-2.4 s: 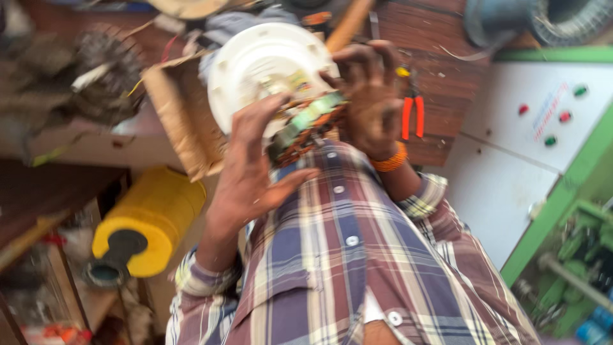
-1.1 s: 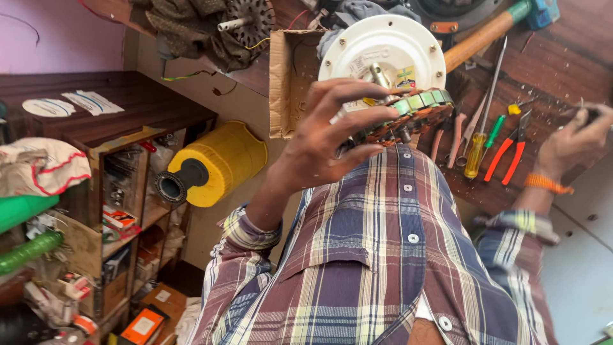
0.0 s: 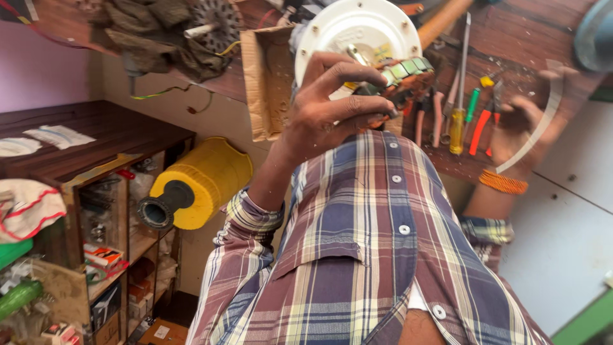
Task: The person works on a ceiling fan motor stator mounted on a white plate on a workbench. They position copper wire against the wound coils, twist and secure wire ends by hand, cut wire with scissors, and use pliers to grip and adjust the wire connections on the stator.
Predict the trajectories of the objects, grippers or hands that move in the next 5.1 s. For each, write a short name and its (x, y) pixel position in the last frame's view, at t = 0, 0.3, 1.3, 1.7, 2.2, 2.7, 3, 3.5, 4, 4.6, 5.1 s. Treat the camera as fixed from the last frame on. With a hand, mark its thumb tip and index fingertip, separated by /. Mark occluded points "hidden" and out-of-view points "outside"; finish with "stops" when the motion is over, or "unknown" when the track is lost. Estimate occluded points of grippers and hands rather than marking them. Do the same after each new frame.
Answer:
thin white insulation strip: (543, 125) (469, 117) (538, 136) (528, 133) (524, 115) (528, 111) (520, 110) (531, 109) (526, 103) (546, 101) (537, 102)
left hand: (382, 124)/(387, 104) (390, 112)/(391, 102) (416, 101)/(419, 92) (412, 103)/(416, 93) (404, 107)/(409, 98) stops
right hand: (527, 100)/(569, 63) (481, 97)/(494, 70) (529, 139)/(519, 138) (536, 133)/(536, 128) (562, 114)/(576, 95) (573, 90)/(579, 95) (554, 91)/(566, 91) (570, 90)/(574, 92) (559, 88)/(564, 83) (577, 93)/(581, 85) (570, 84)/(575, 84)

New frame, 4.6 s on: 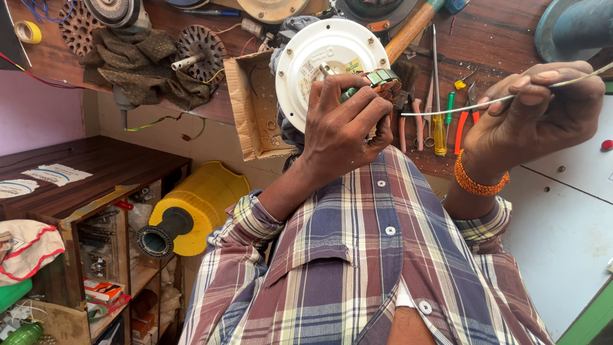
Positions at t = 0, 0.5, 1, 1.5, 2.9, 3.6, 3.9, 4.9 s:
copper-wound fan stator: (370, 92) (370, 92) (370, 92) (370, 93) (369, 96) (366, 97) (362, 102) (365, 105)
thin white insulation strip: (508, 98) (499, 99) (487, 97) (494, 92) (504, 90) (487, 120) (471, 132) (446, 158)
left hand: (382, 117)/(385, 110) (381, 116)/(384, 109) (385, 118)/(389, 107) (389, 123)/(392, 110) (374, 126)/(372, 115) (364, 120)/(367, 108) (360, 128)/(342, 93) (320, 99)/(329, 98)
right hand: (533, 88)/(538, 80) (525, 81)/(532, 80) (510, 89)/(521, 77) (518, 91)/(522, 75) (418, 116)/(417, 114) (397, 123)/(405, 116) (387, 127)/(397, 117) (371, 125)/(384, 122)

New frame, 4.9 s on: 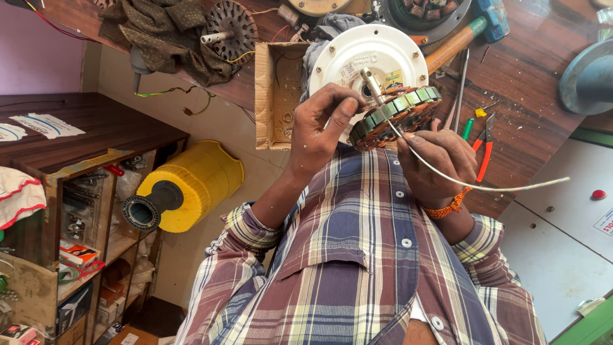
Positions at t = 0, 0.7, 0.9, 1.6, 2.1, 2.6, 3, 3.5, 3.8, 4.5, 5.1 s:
copper-wound fan stator: (395, 117) (399, 117) (397, 118) (403, 116) (400, 116) (401, 116) (412, 113) (396, 125) (371, 87) (371, 82) (372, 89)
thin white insulation strip: (465, 184) (443, 172) (441, 174) (437, 149) (446, 143) (460, 130) (485, 121) (495, 172) (508, 163) (497, 175) (489, 171)
left hand: (352, 103)/(361, 103) (375, 94)/(383, 84) (384, 97)/(386, 95) (374, 58)/(374, 71) (363, 56)/(363, 35) (321, 54)/(310, 33) (391, 109)/(405, 88) (378, 113)/(377, 102) (365, 81)/(357, 76) (374, 78)/(401, 76) (374, 83)/(439, 80)
right hand: (395, 137)/(411, 137) (389, 131)/(401, 133) (384, 133)/(396, 132) (399, 130)/(414, 122) (395, 134)/(410, 114) (410, 130)/(427, 117) (445, 122)/(449, 108) (470, 156)/(472, 148) (531, 162)/(518, 159) (521, 165)/(510, 167) (512, 159)/(500, 161)

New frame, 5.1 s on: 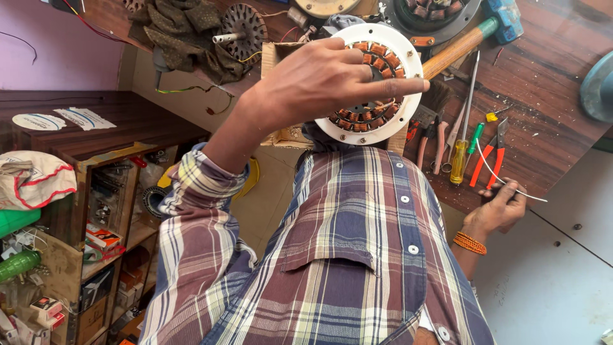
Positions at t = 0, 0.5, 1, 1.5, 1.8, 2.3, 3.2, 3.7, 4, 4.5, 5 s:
thin white insulation strip: (500, 179) (508, 132) (503, 120) (512, 134) stops
left hand: (369, 81)/(430, 78) (369, 121)/(379, 97) (343, 114)/(340, 105) (311, 128)/(311, 120) (287, 128)/(315, 114) (295, 147)/(344, 136) (367, 133)/(366, 118) (376, 107)/(372, 94) (356, 113)/(351, 105) (339, 109)/(342, 104) (325, 136)/(317, 118)
right hand: (526, 167)/(513, 169) (532, 138)/(513, 124) (510, 119)/(493, 116) (404, 103)/(411, 94) (431, 100)/(435, 93) (442, 105)/(449, 100) (537, 114)/(541, 110) (480, 128)/(479, 128) (470, 126)/(469, 125) (523, 119)/(513, 120) (525, 122)/(516, 123)

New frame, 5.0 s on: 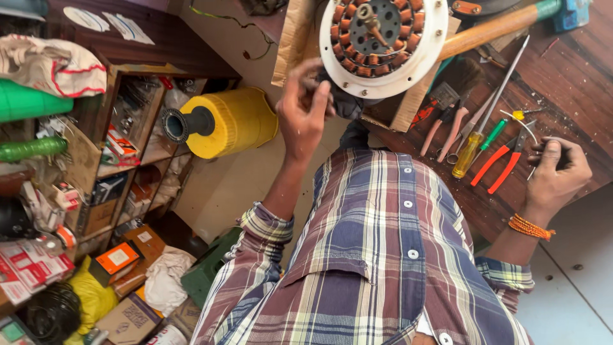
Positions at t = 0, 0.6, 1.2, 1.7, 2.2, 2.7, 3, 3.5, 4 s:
metal scissors: (471, 125) (471, 125) (471, 125) (471, 125) (471, 125) (553, 176) (519, 173) (362, 110) (371, 99)
left hand: (331, 85)/(327, 63) (295, 106)/(296, 106) (312, 27)/(327, 16) (348, 23)/outside outside (358, 115)/(362, 84) (362, 91)/(365, 73) (364, 111)/(372, 112) (361, 110)/(368, 113)
right hand: (555, 132)/(545, 132) (492, 126)/(491, 128) (457, 133)/(493, 95) (466, 131)/(512, 83) (458, 132)/(501, 95) (540, 161)/(550, 161) (582, 155)/(559, 146) (372, 118)/(368, 102) (372, 121)/(368, 104)

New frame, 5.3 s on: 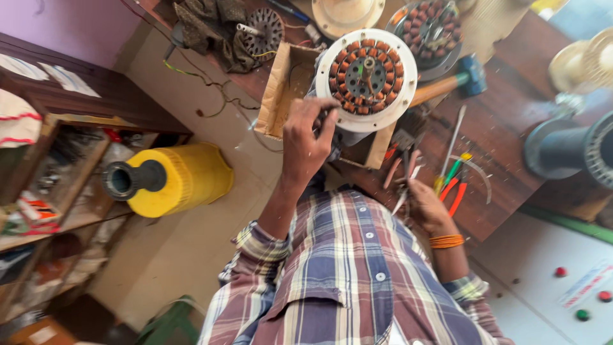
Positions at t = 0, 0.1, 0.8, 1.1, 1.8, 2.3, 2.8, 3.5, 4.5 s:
metal scissors: (406, 192) (419, 197) (443, 216) (455, 209) (486, 187) (455, 172) (400, 169) (399, 186) (428, 338)
left hand: (336, 110)/(337, 102) (337, 92)/(334, 76) (365, 78)/(362, 59) (363, 85)/(359, 65) (344, 117)/(345, 107) (349, 104)/(349, 99) (333, 114)/(332, 106) (284, 35)/(280, 30) (311, 36)/(309, 27)
right hand: (408, 167)/(392, 171) (426, 168)/(401, 179) (427, 215)/(444, 195) (451, 219)/(466, 188) (477, 197)/(532, 170) (451, 180)/(472, 148) (407, 184)/(413, 149) (395, 216)/(412, 193) outside/(442, 337)

